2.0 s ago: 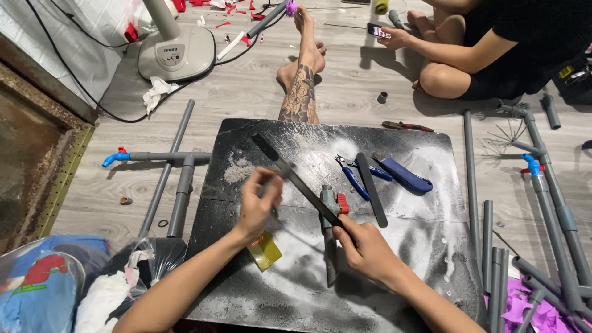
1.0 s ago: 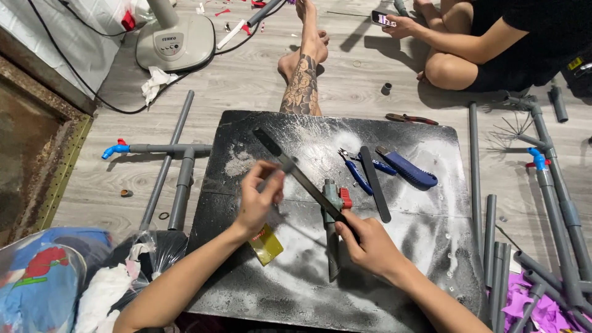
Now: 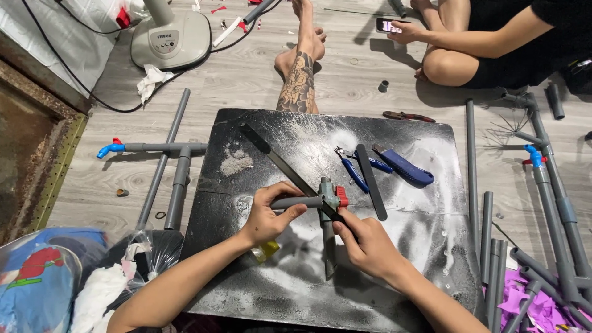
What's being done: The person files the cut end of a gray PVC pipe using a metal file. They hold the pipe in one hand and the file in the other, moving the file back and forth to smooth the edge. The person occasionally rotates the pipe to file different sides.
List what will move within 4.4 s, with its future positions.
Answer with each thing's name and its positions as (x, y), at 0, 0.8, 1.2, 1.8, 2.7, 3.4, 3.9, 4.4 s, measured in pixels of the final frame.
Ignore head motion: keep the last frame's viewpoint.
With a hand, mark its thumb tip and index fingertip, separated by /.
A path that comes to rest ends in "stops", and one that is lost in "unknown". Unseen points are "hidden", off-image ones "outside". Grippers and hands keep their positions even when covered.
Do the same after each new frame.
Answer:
short gray PVC pipe: (297, 203) (294, 201) (287, 190) (280, 188) (290, 193) (295, 189) (296, 190) (278, 166)
left hand: (307, 210)/(303, 200) (302, 208)/(303, 201) (293, 196)/(296, 185) (292, 190)/(294, 180) (297, 196)/(300, 191) (299, 192)/(308, 185) (302, 193)/(309, 197) (282, 169)/(287, 176)

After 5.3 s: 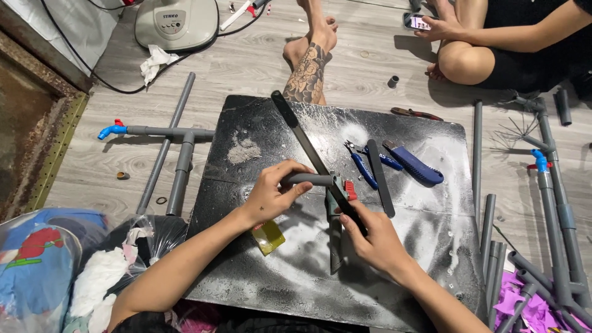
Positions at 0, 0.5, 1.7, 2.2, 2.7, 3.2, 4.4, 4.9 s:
long metal file with black ends: (316, 159) (312, 154) (306, 159) (314, 151) (323, 144) (324, 149) (312, 155) (301, 164)
short gray PVC pipe: (307, 180) (301, 171) (296, 164) (299, 169) (313, 185) (311, 182) (309, 193) (307, 200)
left hand: (313, 184)/(311, 175) (304, 177)/(298, 163) (294, 162)/(295, 159) (298, 168)/(298, 162) (316, 193)/(311, 174) (312, 182)/(319, 170) (316, 197)/(314, 167) (303, 214)/(327, 175)
right hand: (339, 216)/(338, 221) (348, 210)/(343, 224) (345, 213)/(341, 227) (348, 210)/(342, 225) (346, 210)/(340, 225) (344, 215)/(336, 224) (340, 221)/(338, 239) (334, 231)/(340, 249)

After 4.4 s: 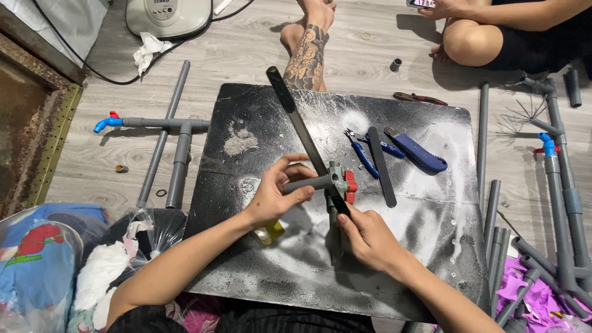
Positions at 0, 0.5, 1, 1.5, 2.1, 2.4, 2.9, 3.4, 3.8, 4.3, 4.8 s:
long metal file with black ends: (310, 145) (298, 155) (295, 154) (296, 154) (303, 158) (304, 161) (303, 171) (310, 168) (312, 164) (426, 103) (328, 140)
left hand: (314, 189)/(312, 158) (300, 207)/(325, 166) (305, 206)/(319, 173) (305, 205)/(323, 164) (310, 205)/(322, 152) (315, 206)/(323, 155) (318, 205)/(327, 169) (318, 200)/(314, 180) (320, 199)/(317, 179) (307, 176)/(311, 165) (307, 189)/(311, 158)
right hand: (339, 214)/(336, 232) (333, 224)/(339, 241) (334, 219)/(337, 241) (329, 219)/(327, 221) (330, 222)/(338, 196) (335, 215)/(336, 187) (340, 205)/(340, 191) (343, 201)/(343, 189) (348, 199)/(348, 184) (404, 180)/(415, 162) (353, 197)/(352, 177)

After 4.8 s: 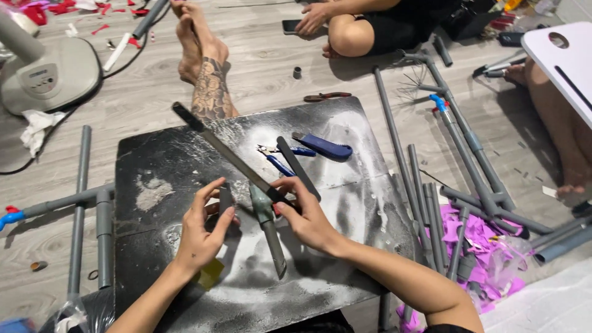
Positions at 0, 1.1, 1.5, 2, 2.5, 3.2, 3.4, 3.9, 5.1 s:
long metal file with black ends: (235, 157) (219, 175) (226, 164) (244, 162) (242, 161) (242, 159) (242, 156) (225, 166) (227, 174)
short gray PVC pipe: (226, 201) (220, 209) (209, 203) (208, 202) (206, 207) (212, 207) (211, 208) (220, 207) (220, 209)
left hand: (230, 210)/(224, 179) (228, 209)/(227, 195) (224, 202)/(219, 187) (224, 196)/(225, 202) (221, 198)/(212, 215) (222, 207)/(223, 190) (230, 205)/(223, 192) (235, 206)/(234, 195) (236, 206)/(234, 191)
right hand: (276, 202)/(270, 183) (271, 217)/(262, 196) (274, 212)/(267, 188) (279, 201)/(272, 184) (278, 200)/(271, 183) (278, 198)/(269, 181) (283, 198)/(272, 181) (272, 212)/(261, 188) (277, 204)/(259, 187)

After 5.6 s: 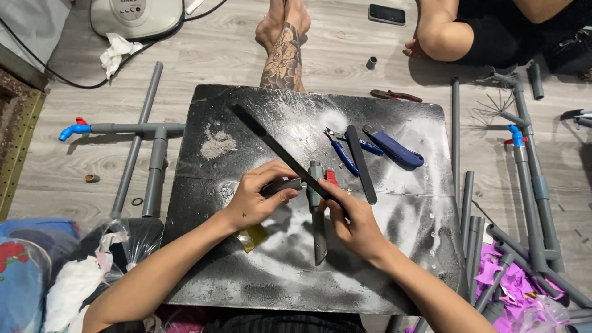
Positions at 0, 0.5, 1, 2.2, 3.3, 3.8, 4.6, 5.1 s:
long metal file with black ends: (289, 160) (285, 160) (284, 165) (283, 166) (276, 176) (278, 172) (287, 162) (291, 164)
right hand: (331, 200)/(318, 179) (331, 202)/(318, 180) (328, 203)/(315, 182) (318, 218)/(307, 187) (327, 215)/(310, 191) (320, 222)/(307, 191) (321, 221)/(308, 185) (319, 219)/(307, 184)

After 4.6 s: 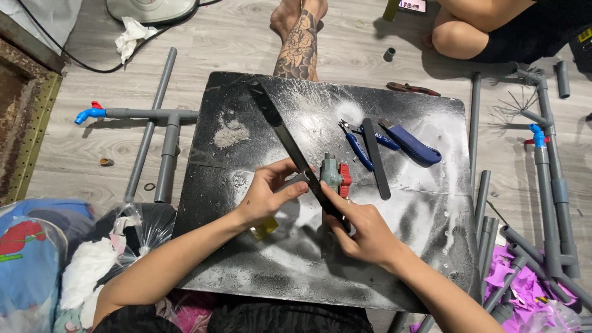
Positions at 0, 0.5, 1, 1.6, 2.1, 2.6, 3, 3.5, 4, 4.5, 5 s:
long metal file with black ends: (298, 157) (303, 159) (297, 163) (287, 184) (291, 170) (291, 168) (287, 173) (286, 166) stops
short gray PVC pipe: (291, 183) (295, 182) (299, 180) (290, 198) (291, 190) (294, 187) (295, 188) (283, 171) stops
left hand: (307, 188)/(310, 172) (308, 177)/(311, 180) (306, 179)/(309, 177) (307, 206)/(312, 189) (304, 193)/(304, 177) (300, 191)/(307, 178) (304, 193)/(312, 176) (293, 173)/(299, 158) stops
right hand: (331, 218)/(319, 181) (329, 216)/(319, 180) (326, 222)/(315, 186) (336, 228)/(316, 200) (327, 226)/(313, 191) (328, 226)/(314, 190) (333, 227)/(316, 190) (322, 110)/(311, 39) (281, 36)/outside (278, 29)/outside (270, 16)/outside

